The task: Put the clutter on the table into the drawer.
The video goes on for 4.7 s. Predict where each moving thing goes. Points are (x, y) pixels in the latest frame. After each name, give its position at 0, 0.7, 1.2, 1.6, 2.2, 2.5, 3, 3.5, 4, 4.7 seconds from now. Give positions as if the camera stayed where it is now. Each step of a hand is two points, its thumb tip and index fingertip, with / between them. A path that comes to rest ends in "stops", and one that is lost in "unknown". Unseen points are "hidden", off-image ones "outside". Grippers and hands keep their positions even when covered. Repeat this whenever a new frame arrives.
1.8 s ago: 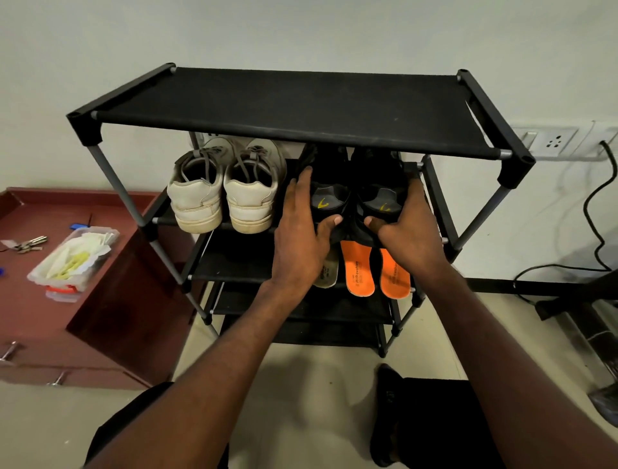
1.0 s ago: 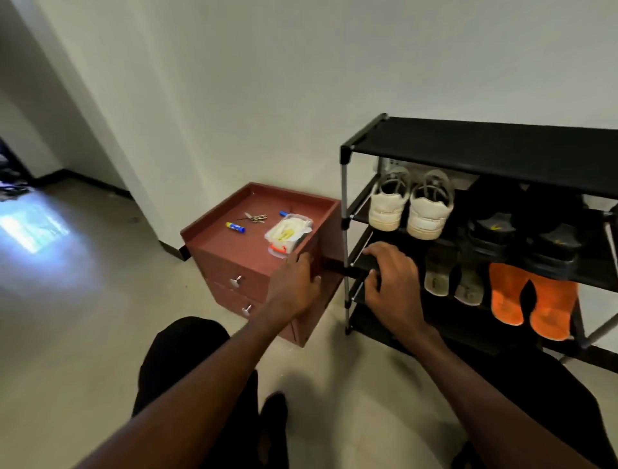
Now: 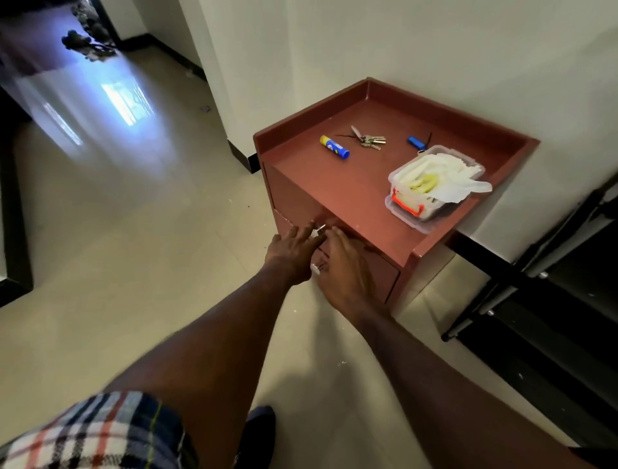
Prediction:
red-brown upper drawer with metal knob: (323, 222) (311, 243) (299, 256) (300, 266) stops
blue and yellow glue stick: (334, 147) (334, 147) (334, 147) (334, 147) (334, 147) (331, 145) (308, 162) (291, 248) (265, 263) (265, 263)
left hand: (304, 270)/(324, 228) (302, 263)/(303, 220) (284, 258)/(282, 257) (318, 213)/(320, 176) (326, 191)/(318, 182) (316, 190)/(313, 168) (283, 205)/(284, 184) (262, 219)/(258, 207) (296, 186)/(295, 159) (343, 189)/(334, 167)
right hand: (323, 267)/(329, 228) (311, 269)/(316, 252) (295, 294)/(292, 271) (343, 215)/(352, 182) (344, 147)/(350, 145) (339, 151)/(342, 150) (310, 185)/(315, 184) (297, 252)/(313, 260) (310, 193)/(314, 201) (364, 146)/(368, 142)

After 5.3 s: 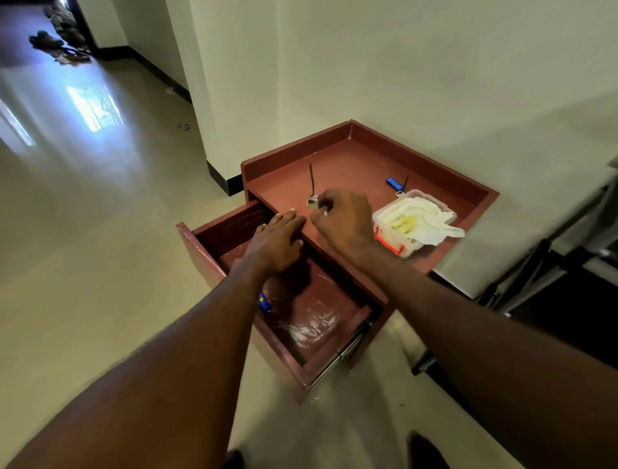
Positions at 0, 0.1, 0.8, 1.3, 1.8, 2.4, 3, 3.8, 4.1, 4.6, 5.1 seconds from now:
red-brown upper drawer with metal knob: (282, 298) (282, 298) (282, 298) (282, 298) (282, 298) (282, 298) (282, 298) (282, 298) (275, 292) (283, 280) (302, 262)
bunch of metal keys: (315, 200) (316, 218) (312, 299) (309, 313) (309, 313) (309, 313) (309, 313) (309, 313) (309, 313) hidden hidden
key with blue tag: (396, 186) (396, 186) (396, 186) (396, 186) hidden hidden (319, 205) (307, 325) (307, 325) hidden hidden
left hand: (300, 239)/(302, 211) (293, 246)/(297, 213) (279, 271)/(275, 226) (284, 256)/(283, 213) (325, 228)/(323, 202) (325, 226)/(324, 204) (278, 235)/(275, 204) (242, 247)/(234, 217) (221, 279)/(226, 222) (245, 254)/(248, 199) (310, 246)/(316, 222)
right hand: (313, 209)/(314, 206) (314, 234)/(314, 230) (317, 308)/(309, 297) (315, 294)/(315, 294) (395, 167)/(384, 170) (380, 207)/(386, 192) (325, 219)/(322, 217) (316, 285)/(312, 286) (277, 284)/(322, 242) (291, 310)/(320, 242) (321, 273)/(320, 245)

